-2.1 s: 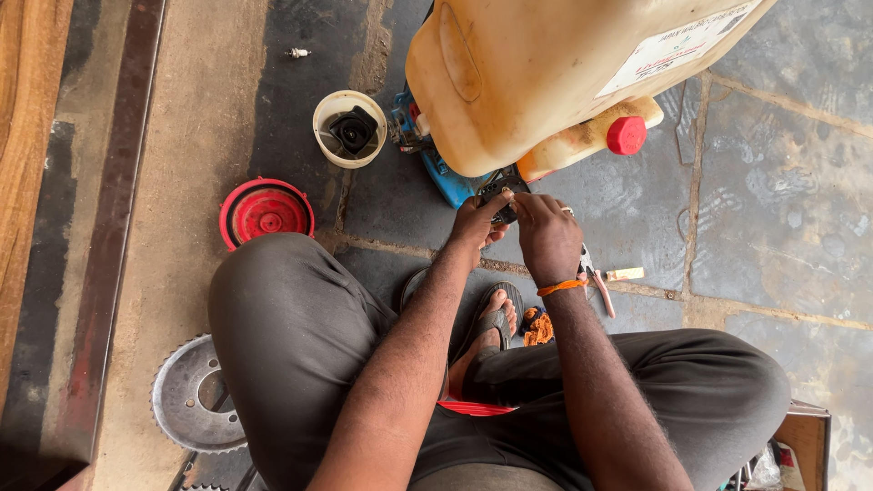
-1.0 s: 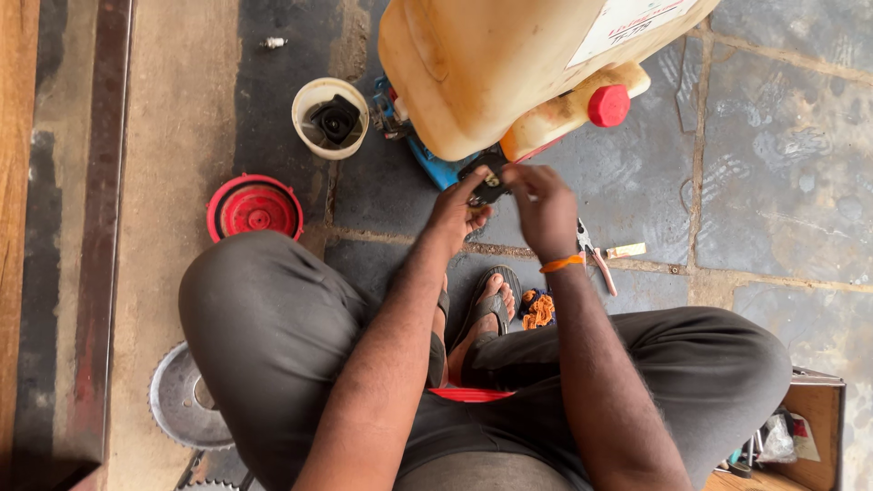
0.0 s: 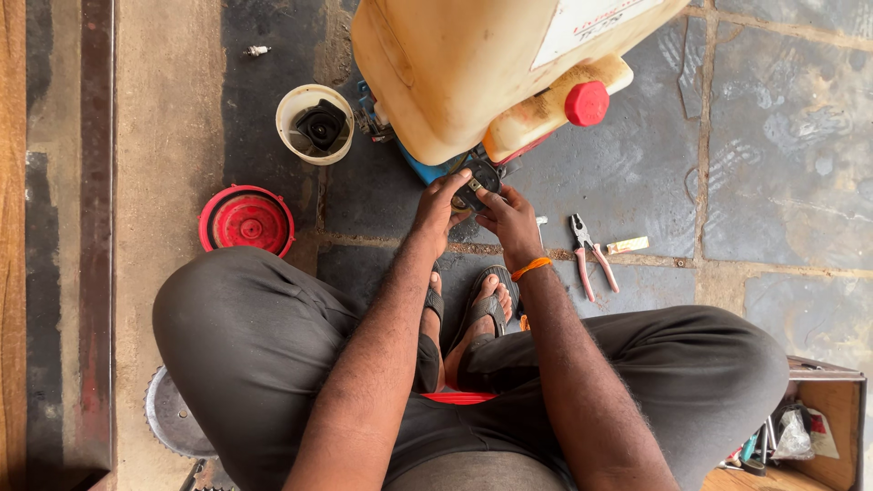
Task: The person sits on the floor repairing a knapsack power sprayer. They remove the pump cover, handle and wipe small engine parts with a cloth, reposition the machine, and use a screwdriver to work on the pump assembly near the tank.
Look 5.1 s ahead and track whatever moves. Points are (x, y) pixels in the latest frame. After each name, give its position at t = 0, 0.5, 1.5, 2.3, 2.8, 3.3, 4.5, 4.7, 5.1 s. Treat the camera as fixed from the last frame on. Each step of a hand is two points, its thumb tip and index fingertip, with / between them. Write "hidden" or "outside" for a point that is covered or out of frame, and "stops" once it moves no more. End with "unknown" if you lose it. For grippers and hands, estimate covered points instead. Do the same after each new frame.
knapsack power sprayer with cream tank: (471, 65) (471, 65) (519, 17) (542, 96) (483, 78) (445, 66) stops
small black plastic engine cover: (476, 184) (479, 178) (509, 200) (563, 240) (559, 221) (570, 205) (556, 175) (558, 167) (560, 164)
left hand: (463, 173)/(466, 178) (469, 167)/(475, 166) outside (666, 157)/(577, 6) unknown
right hand: (485, 190)/(482, 186) (489, 182)/(484, 181) (516, 206)/(517, 190) (554, 254)/(555, 227) (556, 230)/(578, 202) (580, 218)/(577, 198) (551, 184)/(563, 155) (555, 174)/(563, 145) (555, 163)/(565, 137)

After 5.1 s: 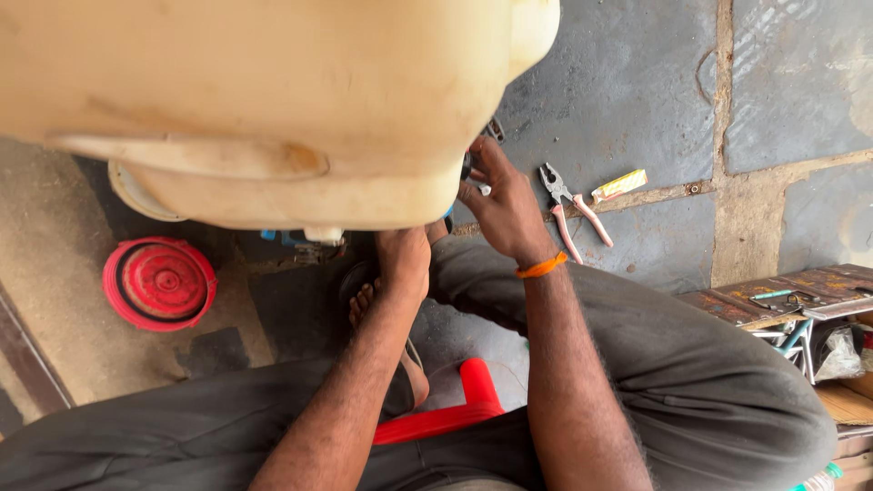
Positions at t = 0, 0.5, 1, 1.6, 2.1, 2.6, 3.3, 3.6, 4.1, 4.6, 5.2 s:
left hand: (418, 195)/(413, 179) (406, 180)/(406, 163) (410, 189)/(407, 177) (419, 176)/(416, 161) (426, 176)/(430, 160) (428, 177)/(419, 166) (439, 179)/(426, 164) (434, 189)/(416, 175) (424, 205)/(437, 236) (436, 201)/(436, 213) (449, 202)/(453, 226)
right hand: (449, 182)/(459, 134) (467, 169)/(468, 143) (465, 169)/(468, 154) (457, 162)/(464, 116) (454, 169)/(456, 123) (461, 158)/(457, 134) (522, 182)/(528, 171) (587, 289)/(602, 258) (687, 439)/(662, 436) (335, 343)/(342, 335) (419, 381)/(418, 352)

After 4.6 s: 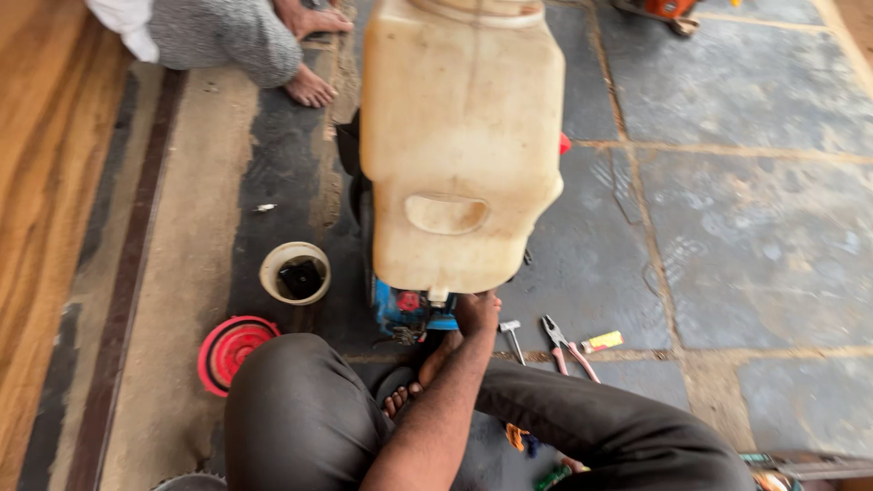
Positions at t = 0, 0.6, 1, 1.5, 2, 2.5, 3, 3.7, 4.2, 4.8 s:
yellow and green screwdriver: hidden hidden outside (515, 340) (512, 340) (529, 338) (505, 325) (561, 388) (529, 379) (526, 371)
right hand: (422, 350)/(421, 356) (479, 381)/(475, 371) (745, 484)/(755, 462) (515, 365)/(526, 344) (508, 363)/(520, 345) (523, 355)/(516, 350) (526, 328)/(508, 316) (562, 394)/(552, 419) (529, 394)/(525, 390) (527, 385)/(531, 380)

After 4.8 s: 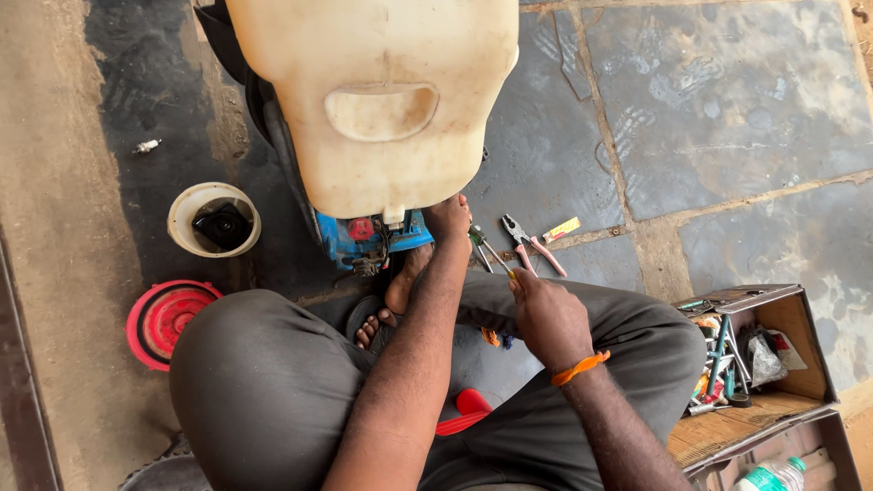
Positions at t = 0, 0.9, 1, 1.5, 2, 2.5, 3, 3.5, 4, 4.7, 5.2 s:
yellow and green screwdriver: (507, 270) (478, 251) (484, 254) (555, 275) (510, 245) (493, 236) stops
left hand: (454, 177)/(455, 184) (453, 174)/(455, 177) (452, 172)/(457, 174) (451, 173)/(458, 168) (452, 169)/(464, 166) (454, 171)/(459, 171) stops
right hand: (513, 285)/(515, 279) (480, 246)/(475, 258) (486, 252)/(477, 265) (572, 266)/(545, 253) (515, 269)/(518, 252) (495, 262)/(507, 246) (502, 240)/(486, 247) (494, 239)/(496, 250) (498, 238)/(491, 247) (490, 243)/(491, 248) (496, 236)/(493, 245)

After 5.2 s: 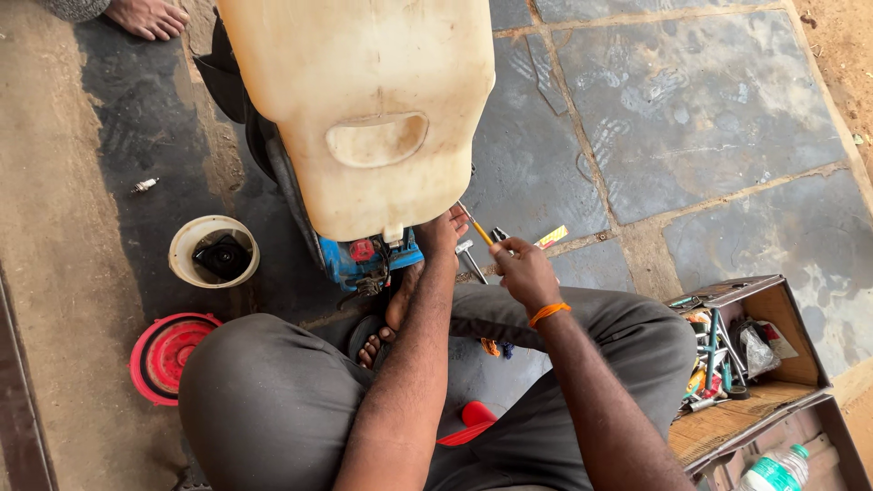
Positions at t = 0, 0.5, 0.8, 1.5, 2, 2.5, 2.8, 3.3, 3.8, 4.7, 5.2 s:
yellow and green screwdriver: (488, 241) (490, 250) (493, 249) (486, 248) (476, 256) (475, 262) (479, 260) (488, 276) (488, 282) (482, 276) (481, 275)
left hand: (443, 191)/(451, 190) (447, 192)/(453, 195) (451, 194)/(454, 200) (437, 192)/(449, 196) (439, 195)/(453, 196) (439, 198)/(460, 201) (442, 199)/(460, 201) (489, 239)/(502, 254) (484, 250)/(495, 257) (470, 238)/(485, 251) (473, 235)/(475, 251)
right hand: (493, 245)/(490, 254) (503, 244)/(487, 257) (503, 249)/(491, 259) (491, 249)/(484, 260) (483, 266)/(476, 268) (477, 271)/(475, 268) (475, 274)/(487, 265) (496, 269)/(489, 277) (502, 286)/(485, 301) (498, 293)/(489, 297) (489, 305)/(507, 295)

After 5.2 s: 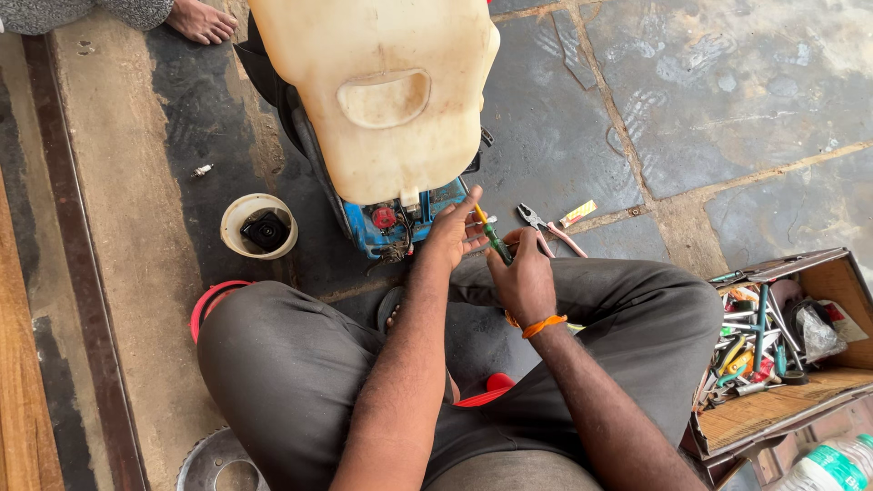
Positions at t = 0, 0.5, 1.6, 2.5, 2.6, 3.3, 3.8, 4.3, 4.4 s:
yellow and green screwdriver: (486, 224) (484, 225) (488, 222) (483, 216) (482, 210) stops
left hand: (477, 185)/(481, 203) (483, 187)/(478, 202) (480, 181)/(481, 198) (452, 179)/(428, 197) (454, 178)/(416, 193) (435, 160)/(416, 165) (441, 165)/(422, 185) stops
right hand: (492, 250)/(511, 242) (487, 252)/(503, 250) (490, 246)/(506, 239) (485, 227)/(491, 224) (483, 231)/(494, 219) (488, 205)/(476, 210) (479, 216)/(483, 205) (487, 206)/(480, 206) (489, 209)/(483, 208)

